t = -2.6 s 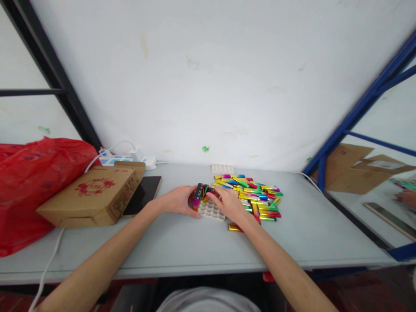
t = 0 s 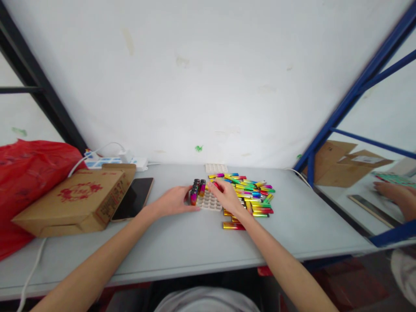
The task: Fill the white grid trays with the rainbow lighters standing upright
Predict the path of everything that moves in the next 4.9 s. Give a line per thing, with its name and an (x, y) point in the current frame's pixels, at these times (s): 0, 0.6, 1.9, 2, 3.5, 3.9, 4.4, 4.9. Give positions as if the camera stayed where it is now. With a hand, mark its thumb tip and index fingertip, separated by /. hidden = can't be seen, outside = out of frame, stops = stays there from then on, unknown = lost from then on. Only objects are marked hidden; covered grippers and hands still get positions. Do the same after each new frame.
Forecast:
red and gold lighter: (216, 186) (218, 189) (202, 192) stops
green and gold lighter: hidden hidden hidden hidden (249, 173) (236, 168) (217, 182) (218, 189)
right hand: (208, 183)/(213, 192) (210, 185)/(217, 195) (201, 193)/(207, 196) (206, 189)/(209, 194) (247, 177)/(248, 176) (236, 164)/(238, 170) (210, 178)/(213, 187) (212, 186)/(216, 195)

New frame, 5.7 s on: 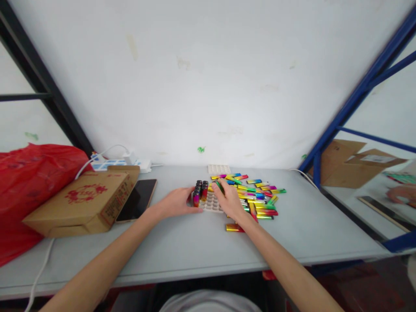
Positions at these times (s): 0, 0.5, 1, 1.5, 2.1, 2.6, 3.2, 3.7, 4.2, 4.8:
green and gold lighter: (218, 188) (208, 197) (205, 198) stops
red and gold lighter: hidden hidden hidden hidden hidden (246, 176) (236, 169) (222, 182) (218, 192) (213, 198)
right hand: (212, 184)/(214, 191) (206, 192)/(213, 200) (204, 196)/(208, 201) (203, 197)/(209, 200) (239, 175)/(236, 176) (243, 180)/(242, 178) (238, 162)/(239, 159) (219, 177)/(217, 177) (211, 187)/(217, 199) (209, 188)/(214, 198)

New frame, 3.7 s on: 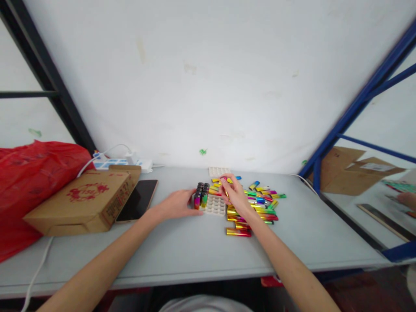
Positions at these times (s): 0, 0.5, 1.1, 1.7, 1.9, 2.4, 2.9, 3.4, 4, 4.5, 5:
red and gold lighter: (226, 185) (222, 195) (217, 201) (206, 203) (204, 203) (200, 203) stops
blue and gold lighter: (236, 178) (236, 178) (236, 178) (236, 178) (236, 178) (236, 178) (240, 177) (234, 170) (224, 186) stops
right hand: (221, 180)/(219, 180) (213, 190)/(218, 202) (211, 191)/(215, 201) (203, 203)/(209, 208) (200, 205)/(209, 208) (239, 176)/(235, 175) (241, 180)/(240, 177) (233, 165)/(231, 167) (216, 182)/(224, 194) stops

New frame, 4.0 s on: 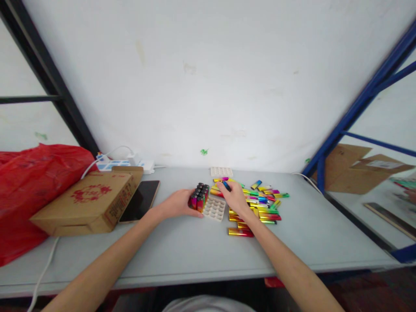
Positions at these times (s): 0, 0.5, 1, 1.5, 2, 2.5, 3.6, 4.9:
blue and gold lighter: (226, 185) (224, 186) (226, 187) (220, 191) (214, 193) (211, 190) stops
green and gold lighter: (283, 196) (283, 196) (283, 196) (283, 196) (283, 196) (283, 196) (280, 171) (230, 181)
right hand: (217, 182)/(225, 194) (215, 182)/(221, 193) (217, 183)/(223, 193) (213, 186)/(219, 195) (210, 191)/(215, 195) (233, 177)/(230, 179) (278, 173)/(278, 171) (225, 179)/(225, 189)

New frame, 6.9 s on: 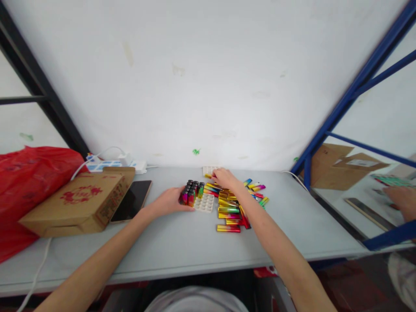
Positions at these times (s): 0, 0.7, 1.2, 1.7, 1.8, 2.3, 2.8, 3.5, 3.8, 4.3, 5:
purple and gold lighter: (211, 176) (221, 176) (224, 184) (210, 186) (207, 190) (201, 194) stops
blue and gold lighter: (247, 183) (247, 183) (247, 183) (247, 183) (247, 183) (247, 183) (247, 183) (247, 183) (246, 180) (241, 179) (219, 184)
right hand: (213, 177)/(213, 177) (217, 174)/(215, 178) (221, 177)/(225, 189) (208, 185)/(207, 188) (204, 190)/(205, 190) (201, 191)/(204, 193) (198, 193)/(201, 195) (246, 177)/(250, 174) (239, 182)/(243, 174) (240, 179)/(241, 175) (218, 171)/(221, 189)

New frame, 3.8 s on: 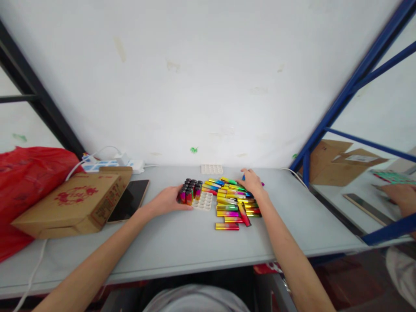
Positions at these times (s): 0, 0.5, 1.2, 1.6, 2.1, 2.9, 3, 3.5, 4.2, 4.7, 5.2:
blue and gold lighter: (244, 178) (239, 176) (215, 182) (214, 189) (214, 189) (200, 195) (199, 197) stops
right hand: (237, 180)/(240, 171) (238, 177)/(239, 172) (214, 170)/(218, 188) (212, 179)/(216, 196) (213, 179)/(214, 197) (198, 194)/(200, 196) (198, 197)/(198, 195) (209, 188)/(213, 194) (231, 183)/(230, 180) (228, 173)/(228, 170) (217, 176)/(221, 188)

